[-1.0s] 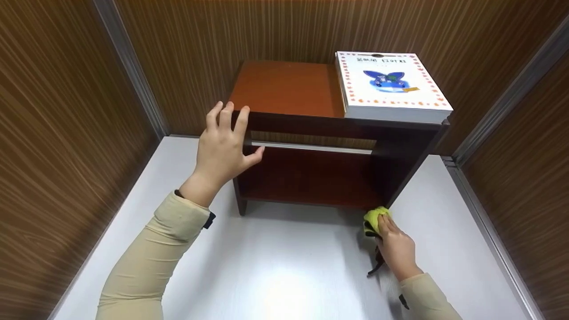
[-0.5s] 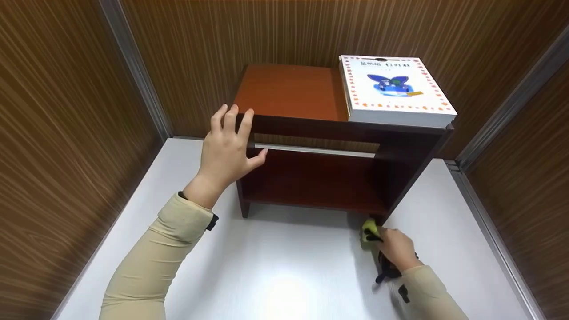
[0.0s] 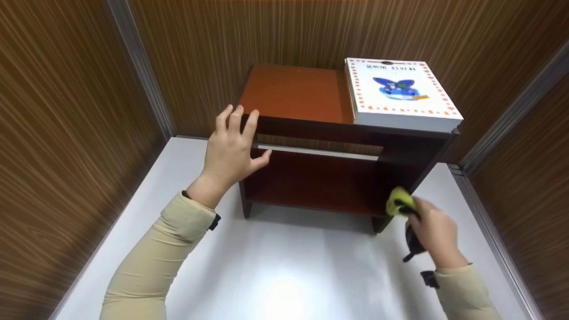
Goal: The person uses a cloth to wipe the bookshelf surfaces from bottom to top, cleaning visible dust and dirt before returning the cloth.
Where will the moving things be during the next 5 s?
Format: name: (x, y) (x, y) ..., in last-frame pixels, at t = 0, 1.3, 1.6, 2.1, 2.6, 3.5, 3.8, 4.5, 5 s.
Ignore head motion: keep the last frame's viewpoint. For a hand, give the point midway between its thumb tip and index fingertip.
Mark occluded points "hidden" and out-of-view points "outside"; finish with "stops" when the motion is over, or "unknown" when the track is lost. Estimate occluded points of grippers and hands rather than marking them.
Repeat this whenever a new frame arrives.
yellow-green cloth with black trim: (401, 204) (421, 180) (402, 203) (386, 220) (385, 225) (379, 242) (341, 231) (264, 193) (272, 196)
right hand: (414, 205) (433, 181) (412, 204) (396, 223) (396, 230) (389, 238) (352, 228) (252, 203) (262, 208)

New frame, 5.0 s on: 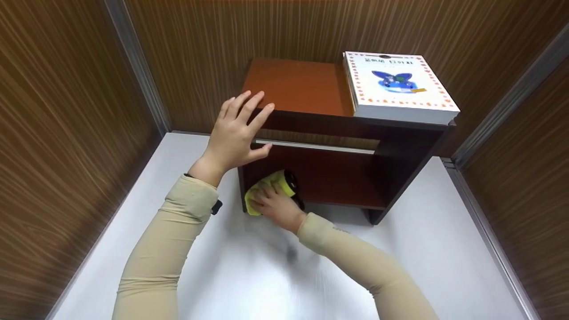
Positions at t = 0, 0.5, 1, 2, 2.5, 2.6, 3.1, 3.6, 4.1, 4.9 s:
yellow-green cloth with black trim: (271, 189) (281, 191) (332, 197) (383, 198) (373, 201) (369, 201) (353, 205) (314, 201) (274, 197) (279, 198)
right hand: (262, 202) (273, 204) (321, 210) (372, 214) (362, 215) (360, 214) (349, 207) (312, 202) (271, 198) (276, 198)

